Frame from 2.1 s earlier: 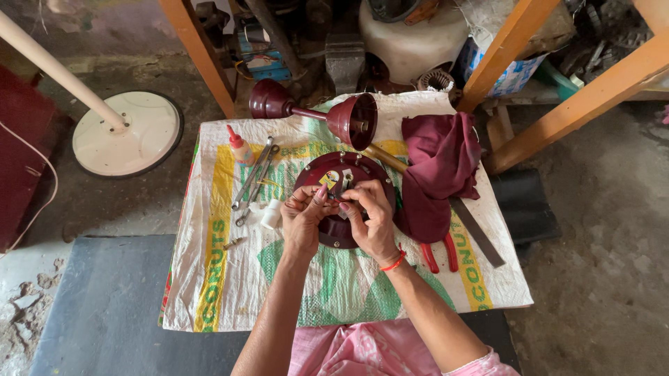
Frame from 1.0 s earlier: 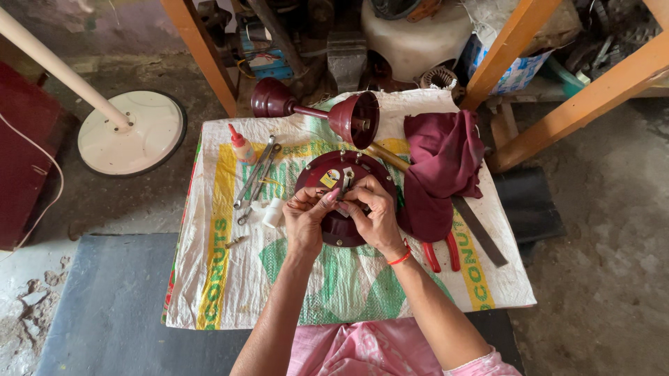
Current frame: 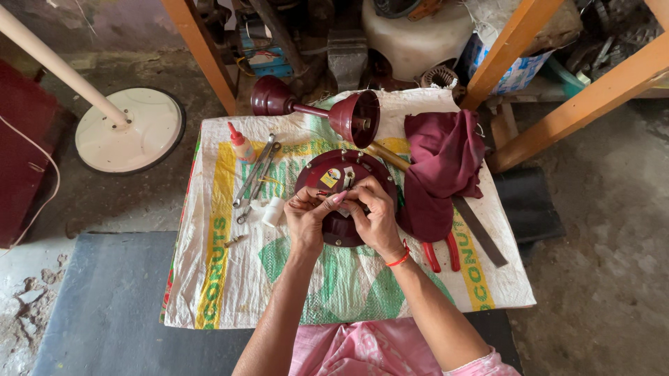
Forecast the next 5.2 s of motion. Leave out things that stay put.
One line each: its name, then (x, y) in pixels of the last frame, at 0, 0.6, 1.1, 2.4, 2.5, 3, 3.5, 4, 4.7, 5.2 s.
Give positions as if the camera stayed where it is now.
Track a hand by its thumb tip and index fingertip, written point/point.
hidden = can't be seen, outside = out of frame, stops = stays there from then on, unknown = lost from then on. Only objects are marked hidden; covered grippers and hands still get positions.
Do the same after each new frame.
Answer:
red and black fan wires with black sleeve: (334, 196) (340, 198) (342, 198) (352, 208) stops
left hand: (338, 197)/(330, 198) (335, 196)/(328, 196) (333, 193)/(328, 194) (343, 219)/(347, 225) (346, 221)/(351, 227) (356, 226)/(352, 227) (357, 221)/(357, 223) (357, 222)/(357, 221) (357, 226)/(356, 227) (357, 227)/(352, 227)
right hand: (344, 200)/(346, 197) (339, 204)/(349, 191) (349, 199)/(348, 191) (358, 201)/(359, 190) (359, 202)/(359, 190) (360, 192)/(359, 204) (354, 193)/(355, 203) (351, 190)/(342, 201) (348, 197)/(341, 201) (348, 195)/(344, 202)

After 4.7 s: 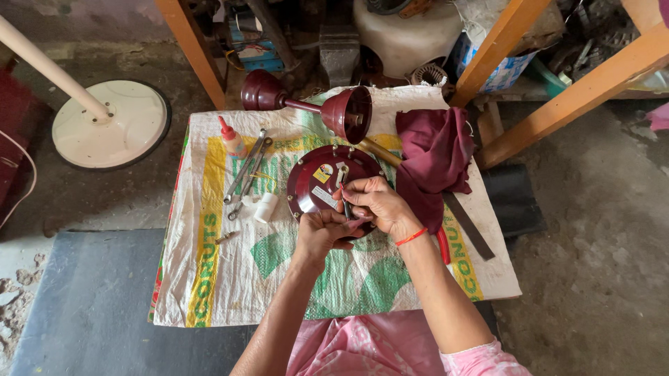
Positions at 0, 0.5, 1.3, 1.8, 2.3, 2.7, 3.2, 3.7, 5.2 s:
right hand: (344, 193)/(338, 197) (345, 191)/(341, 198) (340, 187)/(338, 198) (340, 189)/(336, 194) (346, 210)/(349, 218) (343, 204)/(346, 213) (342, 194)/(347, 207) (340, 192)/(345, 204) (341, 200)/(345, 209)

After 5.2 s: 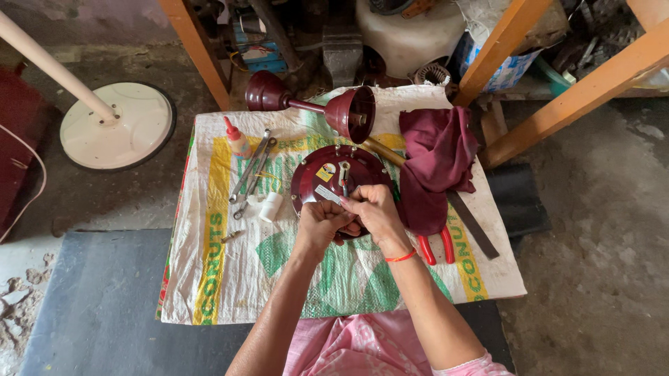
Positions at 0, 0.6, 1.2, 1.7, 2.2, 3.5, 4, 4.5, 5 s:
left hand: (351, 213)/(351, 218) (354, 210)/(351, 217) (351, 214)/(349, 216) (350, 218)/(352, 216) (329, 179)/(329, 177) (344, 187)/(347, 195) (348, 182)/(347, 189) (329, 181)/(326, 156) (338, 192)/(339, 169)
right hand: (342, 197)/(347, 206) (343, 190)/(346, 200) (342, 182)/(351, 198) (343, 180)/(352, 194) (352, 192)/(352, 202) (350, 199)/(351, 202) (349, 199)/(350, 201) (364, 180)/(365, 171) (351, 187)/(349, 180)

